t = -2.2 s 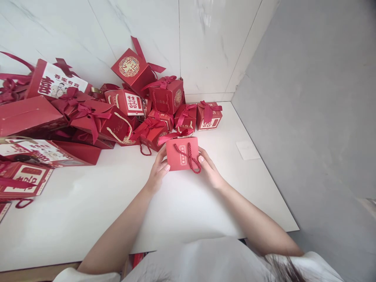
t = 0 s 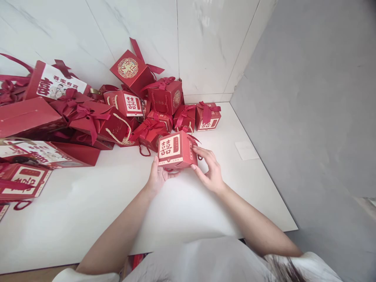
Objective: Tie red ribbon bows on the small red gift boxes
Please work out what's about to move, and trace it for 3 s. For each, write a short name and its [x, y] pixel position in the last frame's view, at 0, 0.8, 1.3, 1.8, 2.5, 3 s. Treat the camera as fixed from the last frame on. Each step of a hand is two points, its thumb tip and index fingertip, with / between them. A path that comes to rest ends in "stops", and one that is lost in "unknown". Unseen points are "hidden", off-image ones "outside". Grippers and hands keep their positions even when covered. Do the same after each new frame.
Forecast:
small red gift box with ribbon bow and rope handles: [177, 151] [183, 146] [183, 139] [181, 149] [181, 155] [180, 154]
left hand: [155, 154]/[174, 153] [164, 162]/[170, 152] [156, 156]/[168, 154] [164, 157]/[171, 159] [174, 173]/[176, 158] [178, 176]/[171, 172]
right hand: [192, 166]/[193, 150] [198, 158]/[198, 146] [200, 159]/[205, 145] [191, 168]/[203, 144] [203, 155]/[203, 156] [206, 155]/[192, 148]

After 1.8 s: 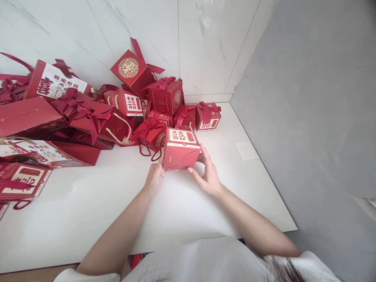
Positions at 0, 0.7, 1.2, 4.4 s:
left hand: [164, 157]/[171, 159] [175, 173]/[176, 158] [178, 176]/[171, 172] unknown
right hand: [191, 168]/[203, 144] [203, 155]/[203, 156] [206, 155]/[192, 148] [200, 153]/[199, 154]

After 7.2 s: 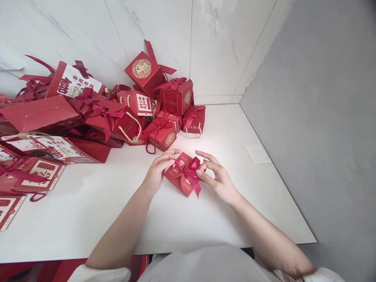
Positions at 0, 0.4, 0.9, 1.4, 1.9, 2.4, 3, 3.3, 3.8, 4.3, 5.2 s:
small red gift box with ribbon bow: [184, 174] [186, 177] [186, 180] [185, 182] [183, 183] [186, 183] [189, 183] [188, 182] [191, 182] [191, 181] [194, 177]
left hand: [176, 161]/[175, 168] [174, 164]/[176, 174] [181, 169]/[173, 182] [184, 172]/[173, 185] [186, 172]/[173, 184] [184, 186]/[174, 184] [189, 177]/[167, 182] [188, 182]/[165, 183] [181, 164]/[181, 167] [179, 176]/[187, 166] [189, 167]/[189, 160]
right hand: [197, 171]/[200, 177] [200, 169]/[202, 178] [201, 168]/[206, 180] [199, 182]/[203, 190] [175, 220]/[176, 223] [198, 187]/[199, 185] [199, 173]/[207, 186] [198, 173]/[206, 185] [204, 157]/[198, 169] [204, 180]/[194, 159] [200, 166]/[198, 160]

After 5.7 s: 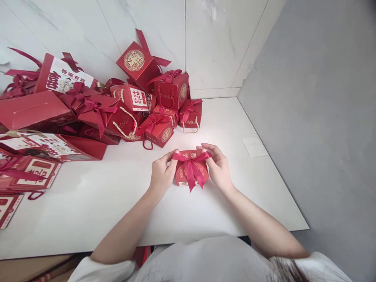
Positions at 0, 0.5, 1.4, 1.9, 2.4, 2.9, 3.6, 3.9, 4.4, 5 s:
left hand: [178, 152]/[181, 151] [177, 155]/[182, 152] [184, 167]/[191, 162] [184, 167]/[190, 165] [186, 165]/[181, 167] [186, 168]/[183, 174] [181, 172]/[178, 177] [179, 161]/[178, 160] [182, 168]/[184, 168] [185, 166]/[184, 165]
right hand: [203, 151]/[202, 146] [203, 152]/[204, 147] [207, 158]/[201, 148] [188, 179]/[190, 180] [196, 169]/[194, 164] [193, 169]/[188, 167] [194, 170]/[189, 168] [199, 163]/[196, 159] [198, 168]/[199, 166] [198, 162]/[204, 167]

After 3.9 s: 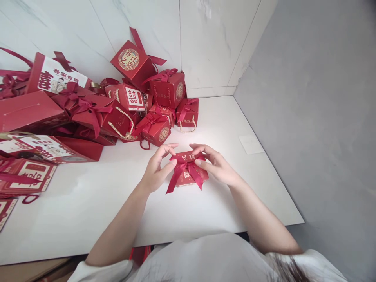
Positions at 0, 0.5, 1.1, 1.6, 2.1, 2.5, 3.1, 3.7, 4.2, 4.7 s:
left hand: [176, 160]/[175, 160] [180, 167]/[182, 167] [183, 165]/[182, 164] [181, 164]/[176, 179] [187, 171]/[186, 164] [181, 168]/[183, 168] [178, 163]/[178, 166] [174, 178]/[172, 201] [179, 186]/[162, 203] [185, 163]/[181, 164]
right hand: [196, 162]/[193, 158] [196, 166]/[196, 165] [196, 160]/[201, 166] [198, 157]/[203, 165] [198, 156]/[200, 165] [197, 156]/[199, 165] [195, 166]/[191, 165] [192, 171]/[187, 170] [191, 181]/[186, 183] [200, 161]/[200, 162]

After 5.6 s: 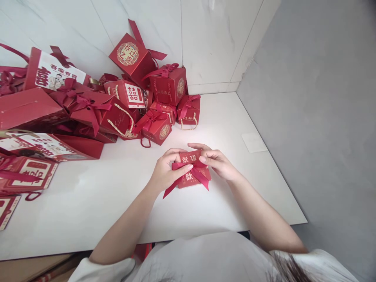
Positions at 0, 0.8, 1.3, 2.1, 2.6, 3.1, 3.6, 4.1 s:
left hand: [192, 166]/[187, 167] [189, 169]/[188, 169] [181, 163]/[173, 170] [181, 162]/[171, 173] [195, 169]/[193, 165] [188, 164]/[185, 154] [197, 165]/[186, 152] [198, 169]/[190, 160]
right hand: [199, 158]/[203, 169] [196, 157]/[205, 168] [198, 156]/[201, 168] [199, 159]/[207, 171] [207, 146]/[202, 164] [207, 143]/[196, 152] [208, 159]/[201, 151] [199, 152]/[199, 151]

